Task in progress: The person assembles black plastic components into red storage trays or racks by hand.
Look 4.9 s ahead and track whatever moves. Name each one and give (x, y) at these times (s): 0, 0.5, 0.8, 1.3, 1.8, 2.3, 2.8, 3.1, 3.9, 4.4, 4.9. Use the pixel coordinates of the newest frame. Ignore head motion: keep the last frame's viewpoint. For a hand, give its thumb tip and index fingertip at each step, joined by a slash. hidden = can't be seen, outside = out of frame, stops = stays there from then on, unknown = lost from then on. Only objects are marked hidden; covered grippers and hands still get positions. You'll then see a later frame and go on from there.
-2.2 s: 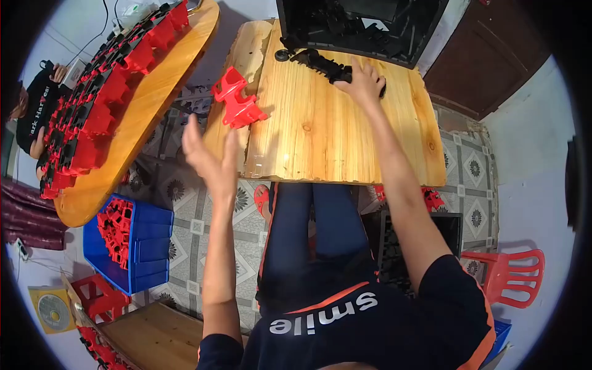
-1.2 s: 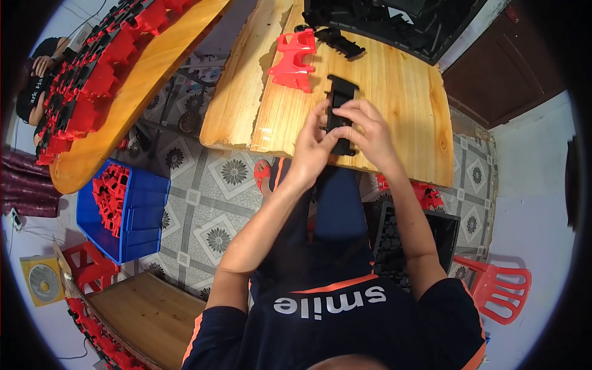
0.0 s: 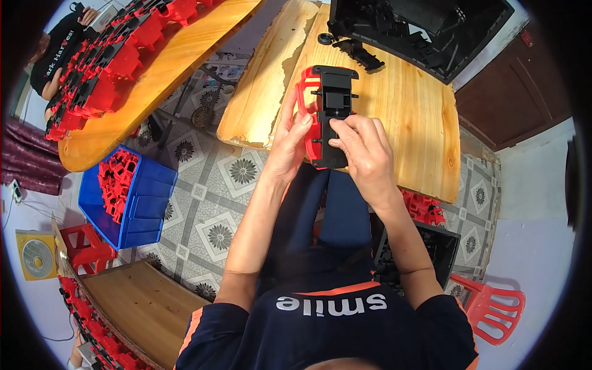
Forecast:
red plastic shell: (313, 116) (333, 127) (304, 127) (81, 150) hidden hidden hidden hidden hidden hidden hidden
black plastic chassis: (334, 113) (346, 130) (322, 123) (66, 146) hidden hidden hidden hidden hidden hidden hidden
stack of red plastic shells: hidden hidden hidden hidden hidden (461, 175) (426, 154) (429, 151) (421, 157) (440, 160) (512, 164)
left hand: (311, 115)/(300, 88) (334, 129)/(319, 93) (321, 122)/(297, 91) (56, 150)/(62, 139) (71, 120)/(74, 113) (329, 127)/(303, 96) (471, 167)/(483, 164) (442, 129)/(448, 121) (426, 144)/(429, 129) (450, 139)/(455, 131) (507, 156)/(513, 137)
right hand: (337, 140)/(337, 121) (352, 117)/(368, 99) (330, 101)/(338, 67) (284, 190)/(276, 139) (323, 242)/(318, 222) (483, 206)/(484, 202) (425, 190)/(436, 199) (421, 187)/(433, 196) (421, 189)/(433, 199) (433, 190)/(443, 201) (498, 238)/(512, 247)

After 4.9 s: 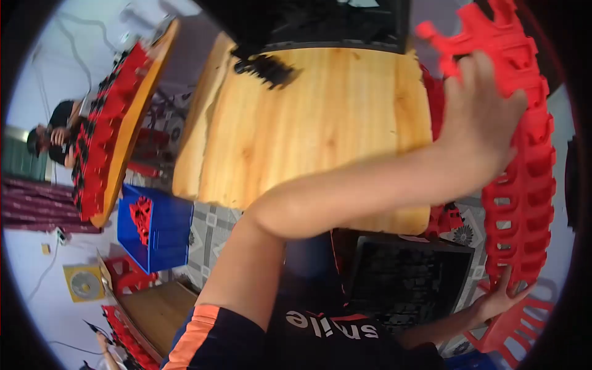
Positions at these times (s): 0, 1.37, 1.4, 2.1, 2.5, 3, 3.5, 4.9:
stack of red plastic shells: (518, 153) (295, 162) (294, 163) (271, 186) (224, 206) (259, 123) (243, 112) (229, 122)
red plastic shell: hidden hidden hidden hidden hidden hidden (352, 107) (232, 231)
black plastic chassis: (268, 69) (268, 69) (268, 69) (268, 69) (268, 69) (268, 69) (268, 69) (366, 151)
left hand: (503, 142)/(506, 102) (206, 179)/(191, 171) (210, 191)/(192, 180) (247, 299)/(243, 251) (173, 276)/(173, 246) (163, 137)/(171, 125) (312, 150)/(303, 112) (201, 223)/(222, 205)
right hand: (509, 263)/(532, 271) (393, 222)/(405, 195) (385, 225)/(395, 201) (216, 83)/(228, 65) (246, 124)/(259, 116) (343, 119)/(351, 114) (364, 123)/(364, 122) (405, 189)/(410, 174)

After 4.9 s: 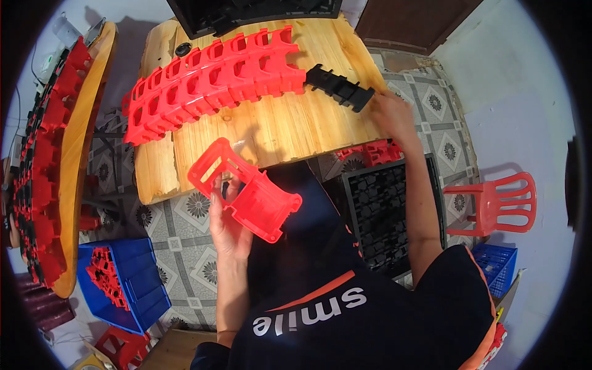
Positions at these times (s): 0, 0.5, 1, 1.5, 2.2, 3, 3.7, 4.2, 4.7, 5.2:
stack of red plastic shells: (215, 83) (215, 83) (215, 83) (215, 83) (215, 83) (215, 83) (215, 83) (215, 83) (191, 86) (195, 88)
red plastic shell: (245, 191) (253, 179) (246, 180) (235, 199) (238, 193) outside outside hidden hidden hidden
black plastic chassis: (339, 88) (338, 101) (253, 175) (235, 197) (238, 212) outside hidden hidden hidden hidden
red plastic shell: hidden hidden hidden hidden hidden hidden hidden hidden (319, 54) (252, 107)
left hand: (208, 195)/(221, 171) (215, 184)/(225, 161) (217, 185)/(217, 152) (231, 197)/(198, 170) (227, 188)/(182, 168) (120, 360)/(128, 365) outside (104, 337)/(103, 333) (278, 83)/(266, 61) (232, 116)/(238, 97)
right hand: (377, 109)/(376, 98) (334, 86)/(325, 82) (274, 181)/(291, 168) (260, 200)/(276, 186) (219, 164)/(204, 137) (187, 306)/(156, 278) (243, 239)/(237, 232) (280, 196)/(280, 176) (318, 67)/(317, 67) outside

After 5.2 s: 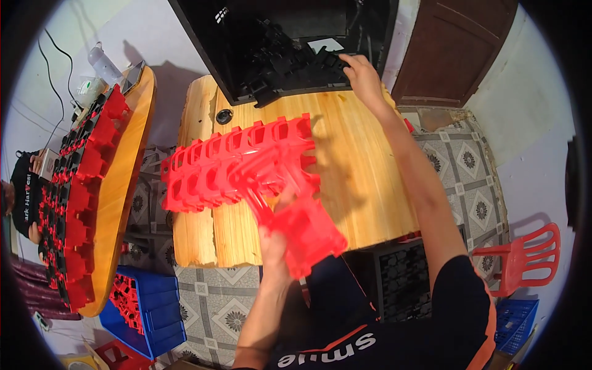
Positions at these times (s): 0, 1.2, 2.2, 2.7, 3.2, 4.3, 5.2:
red plastic shell: (291, 213) (267, 268) hidden outside outside hidden hidden
black plastic chassis: (331, 63) (285, 248) hidden hidden hidden hidden hidden
red plastic shell: hidden hidden hidden hidden hidden (312, 171) (272, 227)
left hand: (272, 228)/(278, 194) (249, 269)/(229, 231) outside outside outside (325, 205)/(267, 164) (244, 236)/(236, 208)
right hand: (345, 71)/(340, 60) (298, 289)/(282, 285) (188, 351)/(162, 313) (225, 309)/(220, 301) (253, 305)/(248, 297) (354, 210)/(350, 199) (308, 104)/(301, 92)

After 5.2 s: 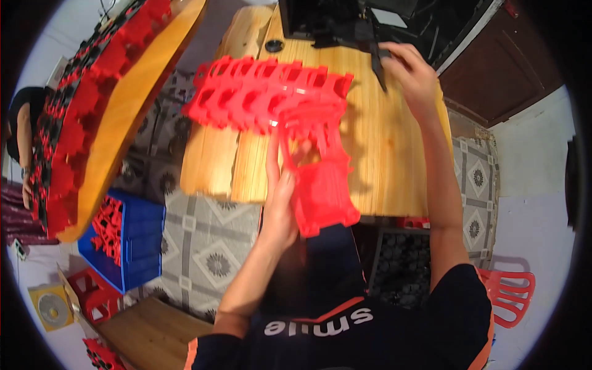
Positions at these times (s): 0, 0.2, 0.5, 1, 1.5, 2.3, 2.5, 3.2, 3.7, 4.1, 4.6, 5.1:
red plastic shell: (319, 168) (320, 178) (312, 209) (297, 219) (288, 218) (172, 309) outside hidden hidden hidden hidden hidden
black plastic chassis: (376, 55) (358, 174) (340, 207) (322, 210) (308, 209) (175, 302) outside hidden hidden hidden hidden hidden
red plastic shell: hidden hidden hidden hidden hidden hidden hidden hidden (336, 109) (405, 132) (330, 193) (307, 216)
black plastic chassis: hidden hidden hidden hidden hidden hidden hidden hidden hidden hidden (324, 32) (384, 118)
left hand: (290, 168)/(279, 138) (306, 179)/(284, 142) (307, 208)/(278, 160) (314, 229)/(275, 168) (304, 220)/(274, 165) (186, 327)/(150, 316) outside outside (288, 131)/(279, 106) (369, 156)/(320, 102) (326, 225)/(301, 163) (292, 242)/(273, 187)
right hand: (385, 63)/(383, 49) (373, 203)/(371, 186) (354, 235)/(351, 225) (338, 249)/(353, 186) (314, 246)/(320, 222) (214, 307)/(182, 280) (210, 338)/(174, 308) (250, 300)/(236, 292) (323, 137)/(334, 118) (407, 183)/(408, 171) (317, 37)/(329, 21) (401, 119)/(390, 117)

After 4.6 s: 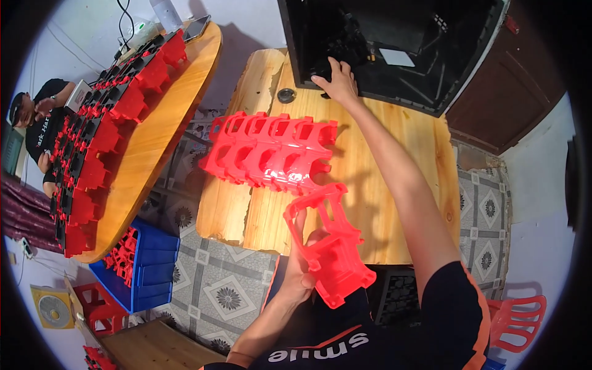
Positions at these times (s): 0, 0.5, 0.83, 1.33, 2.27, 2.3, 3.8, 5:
red plastic shell: (328, 245) (308, 265) (300, 275) (288, 264) (240, 304) (232, 315) outside hidden
black plastic chassis: (326, 74) (386, 162) (386, 189) (324, 247) (257, 304) (246, 312) outside hidden
left hand: (322, 277)/(303, 214) (291, 290)/(277, 236) (276, 297)/(275, 250) (285, 287)/(240, 240) (245, 307)/(200, 281) (232, 314)/(189, 290) outside (197, 328)/(178, 321)
right hand: (319, 79)/(330, 61) (402, 161)/(391, 160) (403, 163)/(396, 154) (345, 266)/(356, 254) (240, 298)/(232, 270) (229, 304)/(218, 277) outside (287, 296)/(291, 281)

